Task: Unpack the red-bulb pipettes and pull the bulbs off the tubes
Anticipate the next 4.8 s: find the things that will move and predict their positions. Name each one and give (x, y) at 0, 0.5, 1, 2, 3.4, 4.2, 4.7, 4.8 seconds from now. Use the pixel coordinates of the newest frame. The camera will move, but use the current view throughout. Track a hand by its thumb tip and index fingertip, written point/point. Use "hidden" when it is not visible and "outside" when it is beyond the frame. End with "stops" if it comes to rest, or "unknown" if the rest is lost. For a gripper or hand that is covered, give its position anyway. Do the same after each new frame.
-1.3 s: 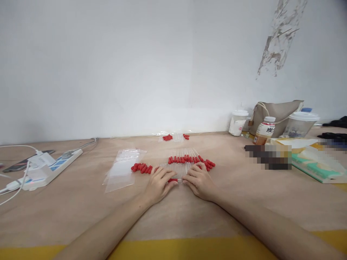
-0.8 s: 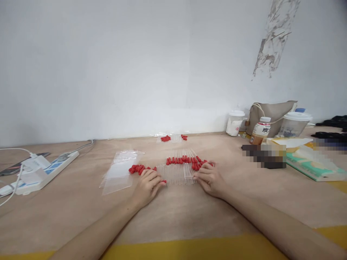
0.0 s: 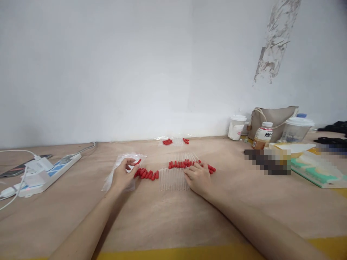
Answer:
red rubber pipette bulb: (138, 162) (143, 171) hidden hidden hidden hidden hidden hidden
clear pipette tube: (184, 170) (184, 177) hidden hidden hidden hidden hidden hidden
red rubber pipette bulb: hidden hidden hidden (168, 176) (178, 192) (132, 158) (140, 165) (140, 165)
clear pipette tube: hidden hidden hidden (177, 173) (186, 191) (195, 169) (192, 176) (192, 176)
left hand: (137, 165)/(135, 161) (149, 170)/(147, 171) (161, 170)/(158, 173) (165, 177)/(165, 178) (175, 190)/(175, 195) (130, 162)/(131, 156) (140, 168)/(138, 165) (140, 168)/(139, 166)
right hand: (186, 172)/(186, 175) (179, 184)/(184, 178) (191, 169)/(192, 170) (195, 180)/(192, 167) (192, 189)/(190, 192) (199, 169)/(194, 168) (190, 180)/(193, 176) (189, 181)/(192, 176)

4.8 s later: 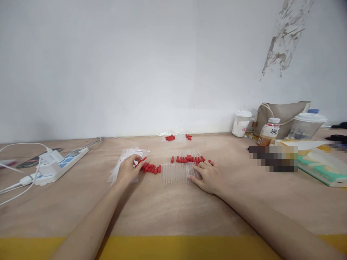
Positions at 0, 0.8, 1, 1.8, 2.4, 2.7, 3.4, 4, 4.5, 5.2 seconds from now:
red rubber pipette bulb: (172, 159) (172, 159) (171, 161) (174, 177) (179, 185) (180, 188) (152, 158) (154, 162) (176, 171) hidden
clear pipette tube: (173, 152) (173, 152) (175, 157) (186, 177) (186, 184) (188, 188) (187, 165) (184, 172) hidden hidden
left hand: (143, 162)/(142, 160) (159, 157)/(157, 158) (172, 159)/(166, 160) (171, 178)/(170, 181) (179, 183)/(177, 184) (175, 184)/(176, 190) (148, 161)/(151, 154) (154, 166)/(155, 160) (173, 174)/(173, 166) (184, 158)/(181, 158)
right hand: (190, 176)/(194, 171) (196, 169)/(197, 168) (204, 164)/(201, 166) (192, 180)/(188, 170) (190, 183)/(188, 184) (192, 186)/(190, 188) (188, 165)/(186, 167) (176, 179)/(182, 174) (182, 173)/(181, 168) (207, 153)/(208, 155)

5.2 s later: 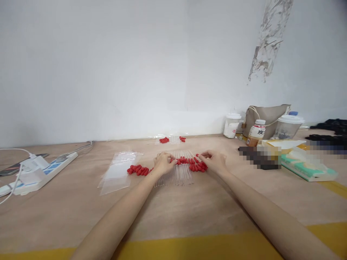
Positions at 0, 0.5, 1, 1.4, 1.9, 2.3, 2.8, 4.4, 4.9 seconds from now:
red rubber pipette bulb: (172, 160) (179, 159) (174, 160) (167, 178) (168, 187) (168, 190) (139, 160) hidden hidden
clear pipette tube: hidden hidden (180, 154) (177, 176) (175, 187) (176, 189) (186, 165) hidden hidden
red rubber pipette bulb: hidden hidden hidden hidden (171, 162) (171, 162) (171, 162) hidden (162, 163)
left hand: (177, 160)/(175, 160) (183, 160)/(180, 159) (174, 159)/(175, 160) (161, 180)/(164, 180) (169, 189)/(169, 189) (165, 189)/(165, 192) (137, 162)/(141, 157) unknown
right hand: (200, 154)/(201, 156) (197, 159)/(200, 162) (200, 157)/(201, 157) (182, 176)/(177, 169) (181, 186)/(178, 189) (186, 185)/(183, 189) (188, 166)/(185, 167) (189, 172)/(190, 176) (189, 172)/(190, 164)

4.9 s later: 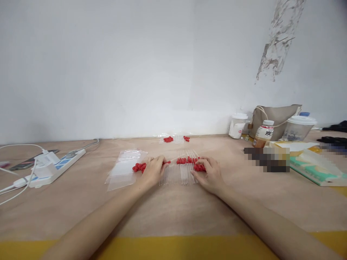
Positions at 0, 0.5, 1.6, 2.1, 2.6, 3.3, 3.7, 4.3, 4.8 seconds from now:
red rubber pipette bulb: (166, 162) (170, 179) (137, 155) (136, 162) (134, 165) hidden hidden hidden hidden
clear pipette tube: (175, 161) (180, 179) (187, 166) (179, 173) (178, 174) hidden hidden hidden hidden
red rubber pipette bulb: hidden (179, 161) (179, 161) (179, 161) (179, 161) (179, 161) (178, 161) (172, 178) (175, 186)
left hand: (167, 163)/(165, 164) (171, 179)/(172, 177) (136, 158)/(138, 153) (136, 162)/(134, 162) (132, 159)/(134, 162) (166, 160)/(165, 160) (179, 159)/(174, 161) (168, 180)/(169, 181) (175, 187)/(174, 188)
right hand: (194, 172)/(195, 164) (185, 179)/(182, 178) (191, 167)/(187, 168) (177, 173)/(179, 174) (171, 179)/(179, 174) (195, 172)/(197, 177) (198, 171)/(200, 178) (187, 180)/(183, 176) (187, 183)/(185, 186)

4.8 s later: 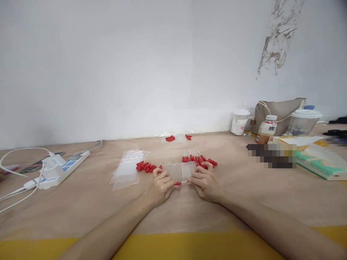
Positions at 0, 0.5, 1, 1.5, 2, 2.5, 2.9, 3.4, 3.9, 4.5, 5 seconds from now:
red rubber pipette bulb: (178, 183) (179, 187) (144, 157) (143, 156) (152, 166) hidden hidden hidden hidden hidden hidden
clear pipette tube: (185, 183) (186, 186) (190, 166) (181, 170) (180, 172) hidden hidden hidden hidden hidden hidden
red rubber pipette bulb: (184, 159) (184, 159) (184, 159) (184, 159) (184, 159) (184, 159) (185, 160) (180, 166) (173, 175) (177, 183) (178, 184)
clear pipette tube: hidden hidden hidden hidden hidden hidden hidden (182, 150) (184, 171) (185, 182) (189, 183)
left hand: (178, 184)/(178, 186) (175, 185)/(174, 191) (143, 160)/(146, 155) (142, 159)/(141, 155) (156, 165)/(157, 165) (158, 159)/(156, 161) (187, 156)/(181, 159) (180, 154)/(177, 158) (172, 176)/(171, 177) (178, 182)/(177, 183) (175, 182)/(176, 185)
right hand: (190, 180)/(189, 183) (194, 182)/(193, 186) (194, 169)/(189, 168) (182, 166)/(182, 170) (173, 178)/(180, 174) (193, 164)/(193, 166) (201, 169)/(200, 171) (202, 168)/(200, 170) (193, 178)/(190, 166) (192, 180)/(190, 183) (196, 180)/(194, 183)

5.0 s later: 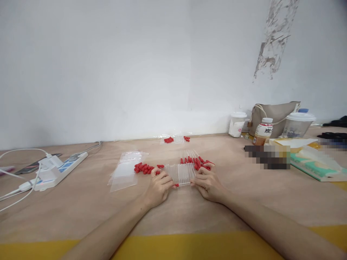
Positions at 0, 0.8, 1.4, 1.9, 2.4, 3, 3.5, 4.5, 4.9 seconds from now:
red rubber pipette bulb: (176, 186) (151, 166) (160, 168) hidden hidden hidden hidden hidden hidden
clear pipette tube: (187, 185) (178, 168) (176, 174) hidden hidden hidden hidden hidden hidden
red rubber pipette bulb: hidden hidden hidden hidden hidden (189, 158) (193, 164) (186, 185) (206, 156)
clear pipette tube: hidden hidden hidden hidden hidden (185, 153) (183, 165) (179, 185) (167, 165)
left hand: (173, 183)/(174, 187) (153, 167)/(153, 164) (165, 169)/(165, 164) (159, 163)/(163, 162) (149, 169)/(155, 170) (142, 171)/(152, 161) (167, 178)/(170, 167) (174, 184)/(174, 187) (163, 173)/(169, 167)
right hand: (194, 182)/(192, 185) (179, 165)/(179, 168) (170, 181)/(176, 176) (178, 166)/(181, 165) (200, 154)/(199, 154) (186, 157)/(192, 160) (194, 164)/(195, 166) (192, 183)/(189, 186) (208, 158)/(204, 155)

